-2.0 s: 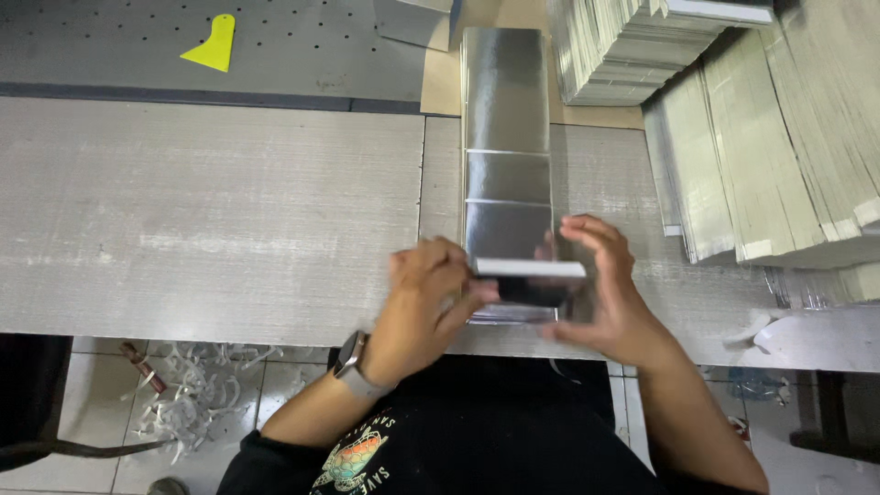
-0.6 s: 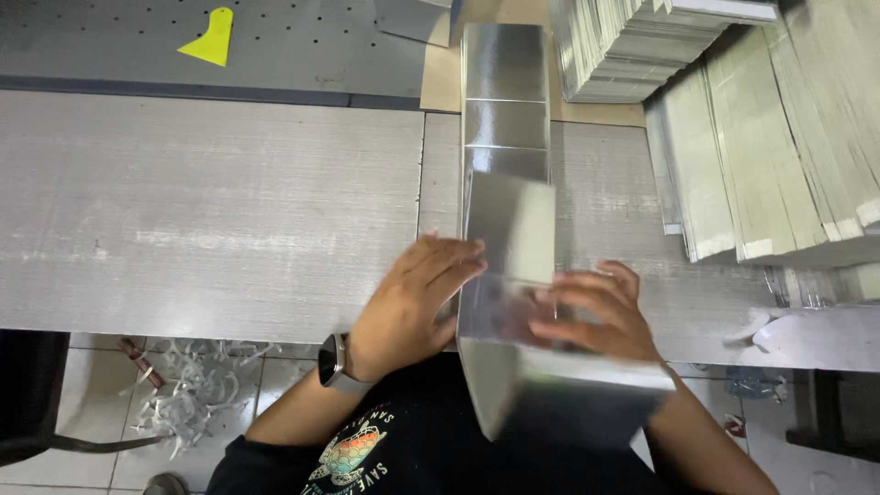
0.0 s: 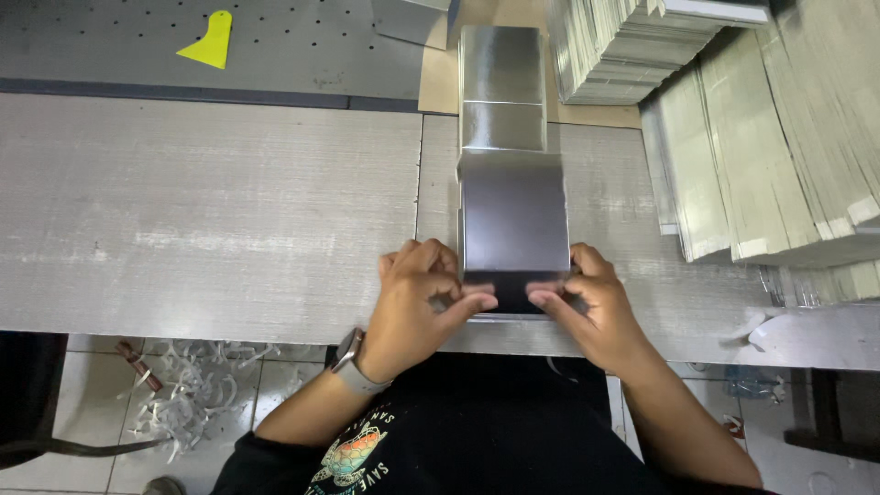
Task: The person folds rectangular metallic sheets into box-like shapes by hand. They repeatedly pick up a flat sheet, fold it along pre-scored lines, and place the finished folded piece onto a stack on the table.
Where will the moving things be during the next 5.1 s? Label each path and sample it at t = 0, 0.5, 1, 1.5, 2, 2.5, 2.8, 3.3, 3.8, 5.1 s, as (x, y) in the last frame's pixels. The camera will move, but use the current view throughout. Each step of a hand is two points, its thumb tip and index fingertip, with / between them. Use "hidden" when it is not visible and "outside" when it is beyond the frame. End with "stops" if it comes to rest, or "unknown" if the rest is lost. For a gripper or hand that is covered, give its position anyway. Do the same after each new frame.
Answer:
silver metallic box sheet: (513, 227) (531, 238) (408, 238) (405, 200) (392, 192) (420, 221) (413, 285) (591, 325) (532, 323) (526, 329)
white tape backing strip: hidden hidden (580, 284) (555, 297) (560, 299) (675, 383) (641, 445) hidden hidden hidden
left hand: (490, 307)/(453, 314) (441, 347)/(457, 281) (534, 293)/(535, 300) (496, 288)/(537, 300) (509, 287)/(541, 297) (426, 314)/(415, 304) (210, 311)/(230, 309) (452, 411)/(457, 225) (500, 412)/(528, 243) (502, 418)/(537, 257)
right hand: (537, 301)/(535, 297) (574, 312)/(577, 317) (580, 346)/(589, 332) (563, 314)/(559, 308) (563, 302)/(568, 306) (699, 351)/(691, 357) (625, 355)/(591, 374) (651, 419)/(670, 261) (544, 410)/(567, 309) (531, 408)/(537, 313)

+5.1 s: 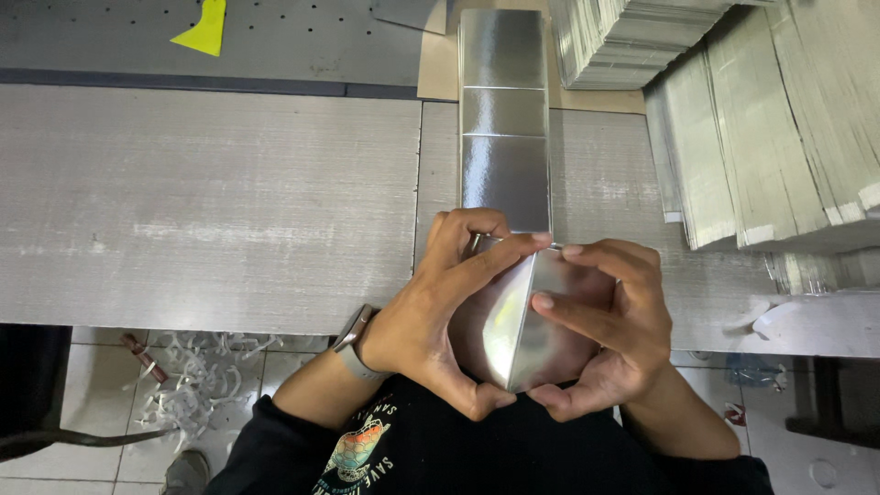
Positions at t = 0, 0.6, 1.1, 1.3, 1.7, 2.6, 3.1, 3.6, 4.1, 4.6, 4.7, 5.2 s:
silver metallic box sheet: (529, 316) (568, 360) (561, 385) (558, 386) (589, 300) (463, 83) (402, 40) stops
silver metallic box sheet: (505, 157) (505, 157) (505, 157) (505, 157) (505, 157) (505, 157) (505, 157) (505, 157) (510, 156) (511, 156) (510, 156) (516, 178)
left hand: (504, 406)/(541, 243) (491, 316)/(523, 240) (496, 295)/(513, 294) (506, 289)/(498, 310) (436, 330)/(476, 194) (466, 253)/(422, 211) (513, 288)/(471, 230) (511, 312)/(500, 251) (495, 296)/(491, 281) (497, 280)/(493, 274) (497, 278)/(496, 257) (511, 319)/(501, 293)
right hand: (534, 396)/(540, 301) (625, 374)/(629, 335) (627, 314)/(605, 298) (649, 378)/(575, 242) (668, 267)/(629, 220) (528, 106)/(526, 111) (454, 71)/(451, 86) (496, 229)/(498, 203) (524, 306)/(527, 285) (526, 287)/(534, 274) (522, 281)/(538, 242) (544, 299)/(549, 261)

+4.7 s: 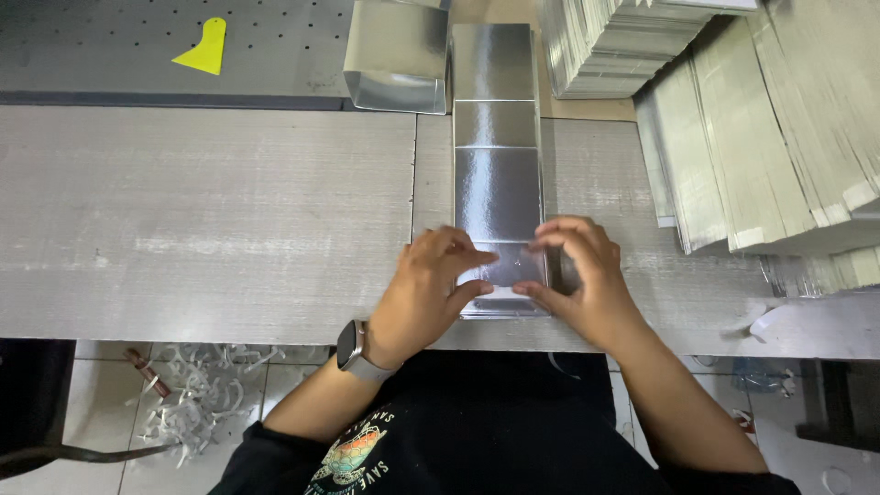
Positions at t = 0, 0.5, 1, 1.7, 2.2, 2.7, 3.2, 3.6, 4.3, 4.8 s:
silver metallic box sheet: (496, 166) (500, 188) (499, 217) (504, 258) (514, 215) (525, 335) (562, 272) (552, 235) (426, 230) (372, 227)
white tape backing strip: hidden hidden (526, 301) (539, 378) (576, 381) (616, 385) hidden hidden (573, 320) (559, 319)
left hand: (491, 286)/(490, 265) (504, 326)/(493, 301) (486, 326)/(462, 317) (475, 364)/(480, 264) (491, 281)/(457, 278) (480, 367)/(487, 345) (488, 344)/(469, 310) (496, 352)/(473, 302) (506, 321)/(510, 326) (510, 303)/(545, 318)
right hand: (516, 289)/(532, 250) (538, 306)/(542, 268) (539, 320)/(551, 306) (546, 331)/(547, 308) (533, 278)/(545, 276) (525, 319)/(522, 292) (549, 331)/(549, 316) (584, 320)/(576, 299) (613, 333)/(668, 333) (563, 325)/(565, 323)

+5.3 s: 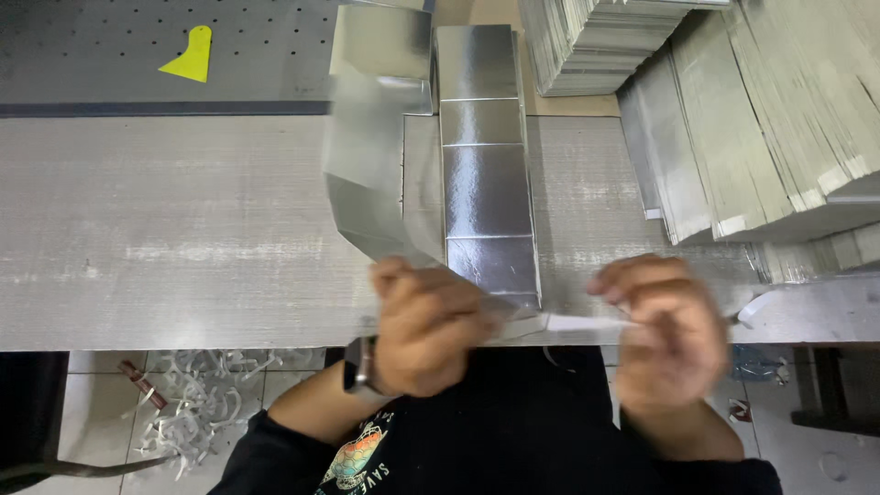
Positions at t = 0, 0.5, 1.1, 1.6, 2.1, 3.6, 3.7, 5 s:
silver metallic box sheet: (378, 213) (397, 303) (563, 319) (509, 319) (504, 314) (500, 311) (500, 312) (559, 353)
white tape backing strip: (584, 323) (551, 347) hidden hidden hidden hidden hidden hidden
left hand: (465, 319)/(477, 328) (164, 317)/(244, 323) (423, 405)/(421, 222) (482, 412)/(492, 225) (482, 404)/(496, 232) (481, 401)/(499, 233) (481, 401)/(499, 235) (472, 304)/(494, 276)
right hand: (613, 340)/(625, 321) (578, 335)/(556, 328) (651, 425)/(641, 243) (538, 405)/(545, 307) (533, 395)/(536, 304) (521, 390)/(520, 304) (521, 391)/(519, 304) (615, 336)/(623, 292)

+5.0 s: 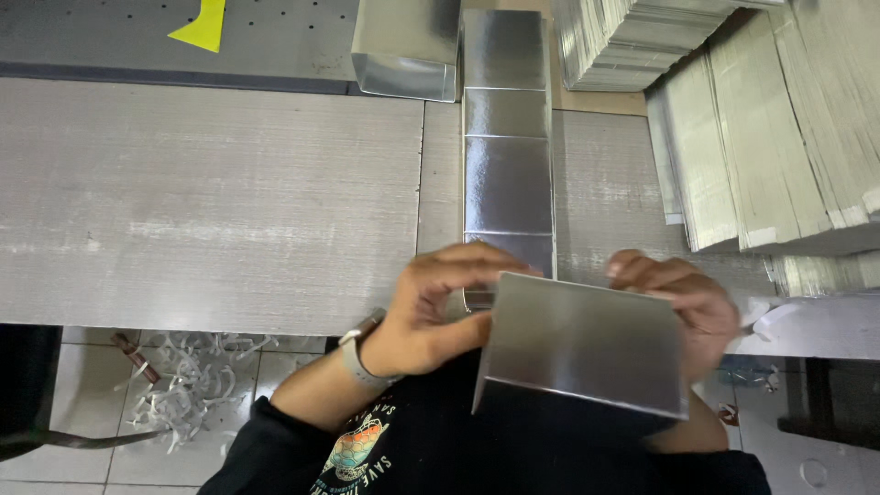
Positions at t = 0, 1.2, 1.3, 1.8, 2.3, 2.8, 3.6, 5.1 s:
silver metallic box sheet: (583, 357) (519, 379) (537, 358) (545, 246) (533, 260) (520, 351) hidden hidden
left hand: (498, 303)/(522, 275) (501, 281)/(473, 313) (486, 269)/(487, 295) (508, 295)/(487, 252) (520, 326)/(497, 253) (340, 303)/(317, 190) (496, 311)/(494, 275) (498, 282)/(489, 268)
right hand: (639, 343)/(650, 298) (570, 359)/(530, 283) (603, 316)/(554, 285) (635, 266)/(603, 260) (565, 319)/(593, 225) (579, 306)/(592, 299) (526, 316)/(538, 279) (529, 288)/(531, 240)

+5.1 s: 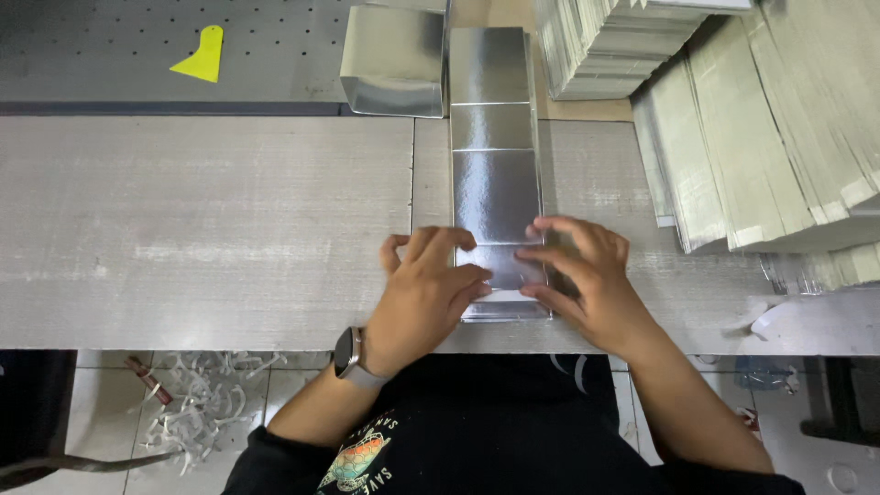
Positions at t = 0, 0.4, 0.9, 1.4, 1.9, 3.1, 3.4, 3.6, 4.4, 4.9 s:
silver metallic box sheet: (495, 170) (507, 216) (499, 207) (506, 226) (505, 285) (521, 339) (565, 278) (517, 237) (397, 232) (357, 237)
left hand: (489, 295)/(480, 281) (475, 323)/(483, 275) (482, 310)/(464, 300) (494, 321)/(471, 304) (470, 322)/(476, 283) (470, 336)/(481, 293) (482, 338)/(468, 313) (493, 310)/(461, 319) (480, 304)/(528, 313) (494, 303)/(535, 321)
right hand: (521, 299)/(521, 252) (551, 343)/(553, 308) (537, 303)/(544, 295) (529, 326)/(545, 257) (545, 327)/(535, 286) (534, 343)/(517, 304) (534, 335)/(537, 308) (534, 307)/(534, 284) (578, 353)/(586, 336) (553, 325)/(554, 324)

